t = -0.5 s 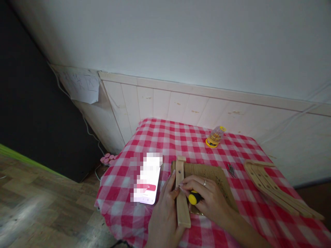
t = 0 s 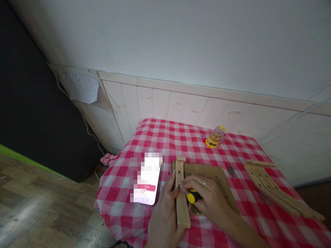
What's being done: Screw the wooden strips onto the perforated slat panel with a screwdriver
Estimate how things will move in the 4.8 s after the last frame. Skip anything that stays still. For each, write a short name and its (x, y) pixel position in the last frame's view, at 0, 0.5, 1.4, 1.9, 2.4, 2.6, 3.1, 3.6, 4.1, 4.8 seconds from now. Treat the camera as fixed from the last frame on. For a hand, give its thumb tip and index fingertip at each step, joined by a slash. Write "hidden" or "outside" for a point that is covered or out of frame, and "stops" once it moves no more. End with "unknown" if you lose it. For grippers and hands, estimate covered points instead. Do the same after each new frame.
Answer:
yellow and black screwdriver: (193, 197) (192, 198) (192, 194) (190, 201) (190, 201) (189, 201) (192, 200) (193, 202) (197, 202) (188, 191)
left hand: (183, 208)/(182, 186) (181, 208)/(181, 185) (180, 205)/(181, 187) (180, 208)/(181, 187) (181, 208)/(180, 186) (181, 207)/(181, 186) (180, 208)/(182, 188) (179, 208)/(181, 187) (180, 208)/(186, 185) (182, 207)/(184, 197)

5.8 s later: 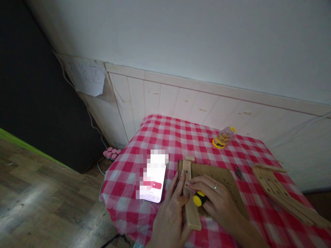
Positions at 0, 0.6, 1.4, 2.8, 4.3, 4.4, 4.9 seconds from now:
yellow and black screwdriver: (200, 199) (197, 194) (202, 205) (257, 179) (207, 176) (209, 175) (206, 177)
left hand: (187, 209)/(193, 199) (186, 210)/(193, 199) (187, 212)/(194, 191) (187, 210)/(191, 194) (189, 210)/(191, 188) stops
right hand: (205, 192)/(187, 190) (202, 188)/(186, 188) (209, 198)/(184, 189) (241, 177)/(221, 148) (213, 179)/(204, 174) (213, 179)/(201, 170) (212, 178)/(205, 174)

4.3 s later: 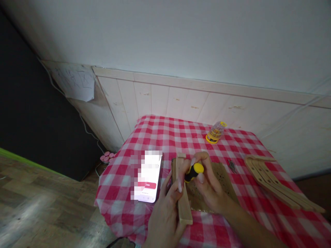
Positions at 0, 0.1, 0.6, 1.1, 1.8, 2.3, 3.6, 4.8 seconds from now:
yellow and black screwdriver: (194, 172) (196, 170) (193, 172) (192, 172) (190, 177) (193, 172) (192, 170) (190, 167)
left hand: (184, 207)/(185, 185) (183, 206)/(184, 184) (184, 207)/(184, 183) (184, 207)/(184, 186) (183, 206)/(183, 182) (185, 208)/(184, 185) (183, 207)/(183, 195) (184, 206)/(183, 193)
right hand: (199, 174)/(192, 170) (198, 174)/(189, 166) (198, 173)/(193, 169) (199, 168)/(187, 168) (196, 179)/(188, 176) (201, 167)/(181, 175) (199, 165)/(184, 170) (195, 164)/(181, 163)

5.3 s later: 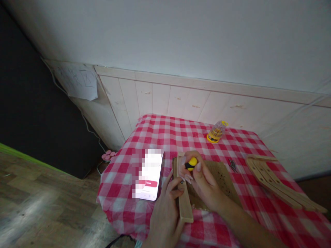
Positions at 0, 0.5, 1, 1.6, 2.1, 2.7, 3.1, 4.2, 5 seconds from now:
right hand: (195, 161)/(184, 167) (195, 161)/(184, 167) (196, 158)/(191, 158) (197, 161)/(188, 163) (196, 160)/(182, 162) (198, 159)/(182, 170) (195, 164)/(188, 161) (206, 158)/(189, 160) (198, 162)/(186, 156)

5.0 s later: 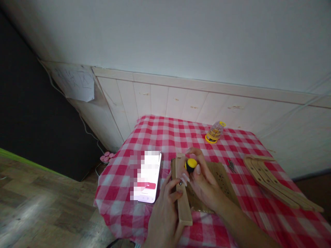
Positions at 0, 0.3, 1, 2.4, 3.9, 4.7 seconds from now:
yellow and black screwdriver: (190, 166) (191, 165) (188, 172) (193, 170) stops
left hand: (182, 207)/(183, 193) (182, 205)/(182, 193) (183, 207)/(183, 193) (178, 196)/(181, 193) stops
right hand: (195, 163)/(183, 158) (200, 156)/(179, 160) (194, 171)/(179, 158) (196, 172)/(190, 163) (186, 172)/(184, 162) (188, 170)/(185, 153)

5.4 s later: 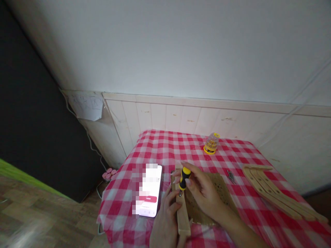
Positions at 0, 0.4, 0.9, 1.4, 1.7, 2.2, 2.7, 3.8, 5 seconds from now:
left hand: (184, 215)/(183, 204) (182, 212)/(181, 203) (181, 211)/(181, 201) (180, 211)/(182, 202) (183, 213)/(182, 202) (189, 220)/(185, 202) (185, 219)/(184, 203) (182, 218)/(184, 203) (182, 218)/(184, 203)
right hand: (185, 178)/(176, 163) (181, 174)/(180, 166) (182, 177)/(178, 164) (181, 180)/(175, 170) (181, 180)/(179, 166) (180, 178)/(178, 177) (187, 176)/(179, 159) (184, 179)/(175, 168) (185, 181)/(177, 167)

